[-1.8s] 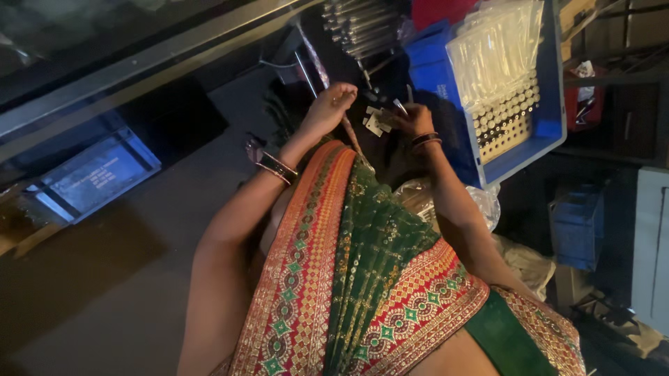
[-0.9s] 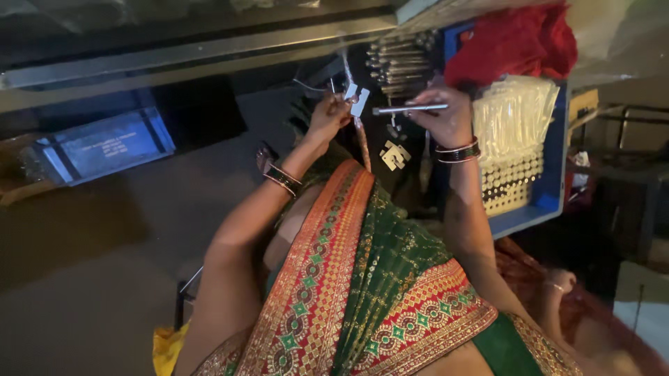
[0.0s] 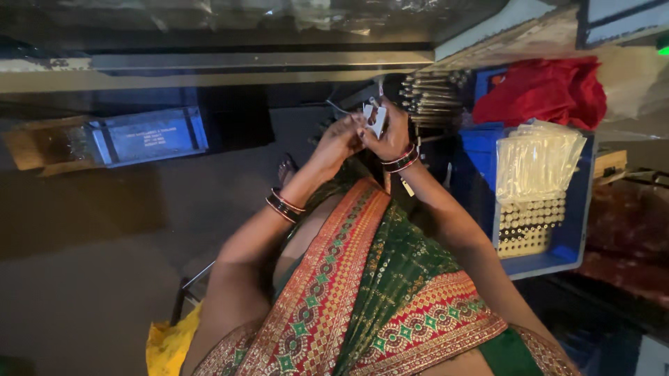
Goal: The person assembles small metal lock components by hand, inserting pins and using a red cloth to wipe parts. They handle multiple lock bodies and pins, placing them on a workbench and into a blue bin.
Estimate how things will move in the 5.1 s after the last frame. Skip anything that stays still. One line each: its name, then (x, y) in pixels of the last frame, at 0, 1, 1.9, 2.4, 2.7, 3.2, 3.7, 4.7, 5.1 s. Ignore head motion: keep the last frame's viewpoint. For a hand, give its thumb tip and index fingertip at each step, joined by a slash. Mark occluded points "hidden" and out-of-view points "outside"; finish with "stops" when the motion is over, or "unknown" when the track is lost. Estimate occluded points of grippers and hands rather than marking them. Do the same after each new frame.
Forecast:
shiny metal rod: (374, 108) (377, 121) (379, 120) (381, 120) (371, 123) (374, 130) (370, 126) (378, 122) (370, 129)
notched metal plate: (374, 118) (377, 125) (380, 123) (366, 118) (372, 124) (375, 130) (367, 125) (337, 114) (344, 118)
left hand: (359, 120)/(367, 118) (384, 147)/(377, 109) (386, 145)/(378, 108) (373, 135)/(367, 100) (377, 142)/(372, 107) (381, 146)/(380, 108) (373, 137)/(379, 111) (329, 91)/(332, 111) (340, 96)/(347, 112)
right hand: (360, 131)/(372, 107) (360, 131)/(369, 127) (360, 127)/(372, 123) (362, 133)/(380, 112) (355, 136)/(373, 110) (359, 136)/(365, 125) (377, 131)/(365, 130) (368, 126)/(369, 119) (369, 136)/(370, 121)

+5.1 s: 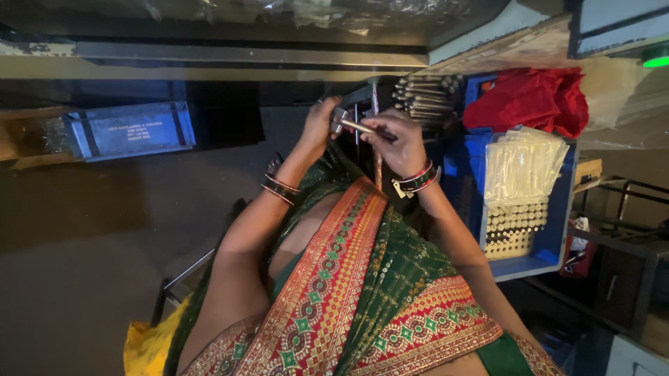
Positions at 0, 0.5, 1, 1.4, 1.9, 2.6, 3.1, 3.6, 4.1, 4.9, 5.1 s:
shiny metal rod: (367, 129) (353, 128) (355, 130) (381, 137) (355, 130) (356, 129) (370, 135) (367, 133) (369, 134) (415, 138) (409, 146)
notched metal plate: (339, 120) (345, 125) (352, 128) (342, 121) (346, 124) (355, 128) (365, 131) (365, 129) (368, 130) (327, 101) (334, 110)
left hand: (335, 98)/(342, 114) (341, 100)/(347, 118) (349, 99)/(354, 121) (335, 96)/(339, 118) (343, 98)/(347, 119) (357, 97)/(357, 120) (364, 104)/(357, 121) (362, 96)/(364, 123) (370, 105)/(362, 119) (318, 71)/(325, 92) (333, 87)/(333, 102)
right hand: (366, 136)/(366, 122) (361, 129)/(355, 128) (360, 133)/(364, 134) (366, 133)/(377, 137) (362, 130)/(358, 129) (364, 127)/(363, 132) (375, 147)/(369, 132) (372, 136)/(372, 140) (363, 140)/(368, 135) (400, 137)/(410, 151) (399, 159)/(413, 157)

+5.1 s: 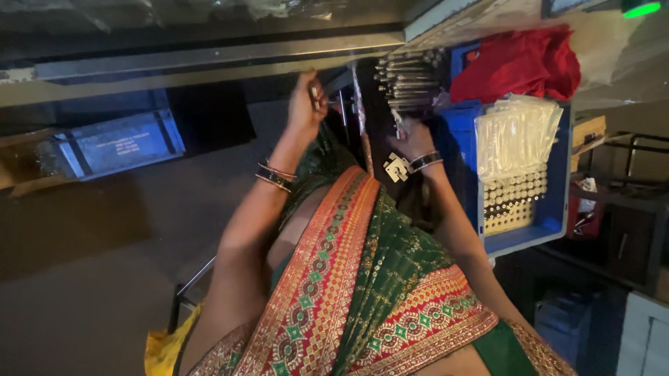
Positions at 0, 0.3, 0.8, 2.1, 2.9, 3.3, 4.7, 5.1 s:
shiny metal rod: (399, 124) (402, 152) (416, 130) (388, 107) (417, 114) (391, 154) (381, 115) (370, 131)
notched metal plate: (316, 96) (334, 116) hidden (350, 133) hidden hidden hidden hidden
notched metal plate: hidden hidden (393, 145) (360, 107) (363, 117) (351, 128) hidden hidden
metal plate with keyhole slot: hidden hidden hidden (393, 164) (393, 164) hidden (382, 130) (366, 135)
left hand: (312, 72)/(314, 88) (334, 97)/(336, 106) (369, 119)/(372, 119) (353, 101)/(361, 111) (351, 96)/(359, 115) (352, 103)/(352, 116) (371, 122)/(378, 132) (363, 116)/(370, 121)
right hand: (390, 139)/(405, 136) (400, 157)/(400, 162) (401, 147)/(411, 142) (395, 115)/(400, 106) (397, 127)/(414, 130) (390, 171)/(394, 163) (366, 139)/(387, 106) (368, 142)/(367, 123)

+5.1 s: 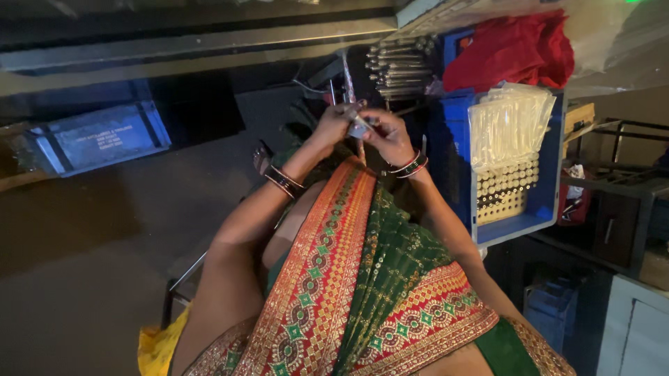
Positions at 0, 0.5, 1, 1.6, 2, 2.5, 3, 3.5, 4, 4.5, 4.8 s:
shiny metal rod: (364, 123) (437, 103) (394, 147) (375, 102) (375, 101) (365, 106) (365, 105) (369, 107) (367, 108) (367, 119) (410, 114)
metal plate with keyhole slot: (360, 127) (350, 113) (342, 117) (337, 124) (333, 128) (336, 131) (335, 131) (338, 132) (338, 133) (340, 137) (341, 129)
H-shaped metal plate: (393, 160) (393, 160) (376, 139) (355, 113) (346, 107) (350, 108) (350, 107) (352, 107) (351, 108) (358, 114) (346, 112)
left hand: (357, 107)/(363, 112) (340, 90)/(351, 103) (339, 96)/(351, 104) (351, 97)/(360, 110) (336, 95)/(343, 98) (344, 99)/(346, 108) (344, 98)/(347, 106) (346, 101)/(351, 106) (346, 102)/(352, 108) (350, 103)/(357, 109) (337, 92)/(347, 108)
right hand: (362, 134)/(361, 115) (413, 116)/(425, 115) (389, 169)/(400, 163) (362, 122)/(372, 112) (371, 112)/(377, 100) (371, 112)/(365, 101) (369, 112)/(367, 99) (367, 114)/(369, 99) (368, 115)/(368, 101) (360, 128)/(370, 123) (398, 122)/(409, 129)

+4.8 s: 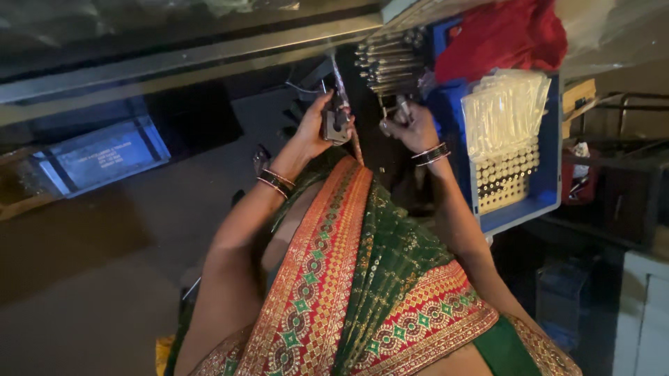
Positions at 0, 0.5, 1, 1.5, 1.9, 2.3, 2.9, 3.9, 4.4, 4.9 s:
shiny metal rod: (405, 110) (391, 155) (401, 147) (413, 138) (406, 135) (365, 135) (314, 128) (310, 123) (315, 104) (348, 90)
metal plate with keyhole slot: (334, 131) (347, 141) hidden hidden hidden hidden hidden hidden hidden hidden
H-shaped metal plate: (339, 113) (363, 122) (371, 142) hidden hidden hidden hidden hidden hidden hidden
small metal ring: hidden hidden hidden hidden (383, 131) (355, 110) (317, 102) (320, 101) hidden hidden
left hand: (329, 93)/(340, 109) (359, 109)/(358, 120) (373, 134)/(373, 138) (390, 145)/(388, 138) (388, 138)/(386, 127) (357, 116)/(360, 111) (320, 104)/(323, 98) (322, 108)/(319, 98) (309, 96)/(310, 90) (309, 118)/(314, 107)
right hand: (393, 119)/(404, 125) (386, 169)/(389, 166) (386, 161)/(396, 160) (396, 149)/(400, 148) (393, 144)/(392, 145) (366, 133)/(361, 126) (328, 122)/(323, 115) (319, 125)/(306, 106) (319, 107)/(314, 101) (355, 97)/(354, 89)

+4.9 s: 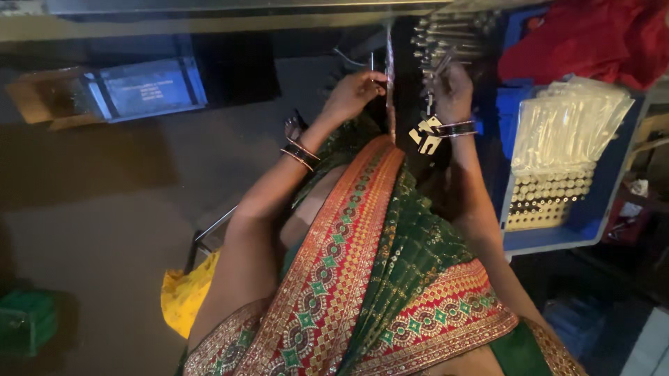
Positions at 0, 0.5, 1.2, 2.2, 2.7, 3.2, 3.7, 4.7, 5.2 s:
shiny metal rod: (443, 63) (442, 113) (456, 105) hidden hidden hidden hidden hidden hidden
red cloth: (591, 44) (591, 44) (601, 52) (389, 47) (403, 48) (348, 49) (397, 51) (373, 66) (377, 75)
left hand: (378, 91)/(386, 81) (371, 65)/(389, 72) (352, 52)/(392, 61) (367, 62)/(397, 58) (375, 56)/(371, 23) (339, 50)/(351, 39) (399, 106)/(403, 53) (364, 60)/(378, 60) (355, 58)/(392, 60)
right hand: (433, 77)/(432, 69) (445, 113)/(441, 107) (574, 41)/(605, 33) (399, 66)/(400, 57) (422, 62)/(414, 31) (340, 114)/(343, 62) (400, 77)/(392, 41) (362, 76)/(366, 55) (425, 60)/(392, 54)

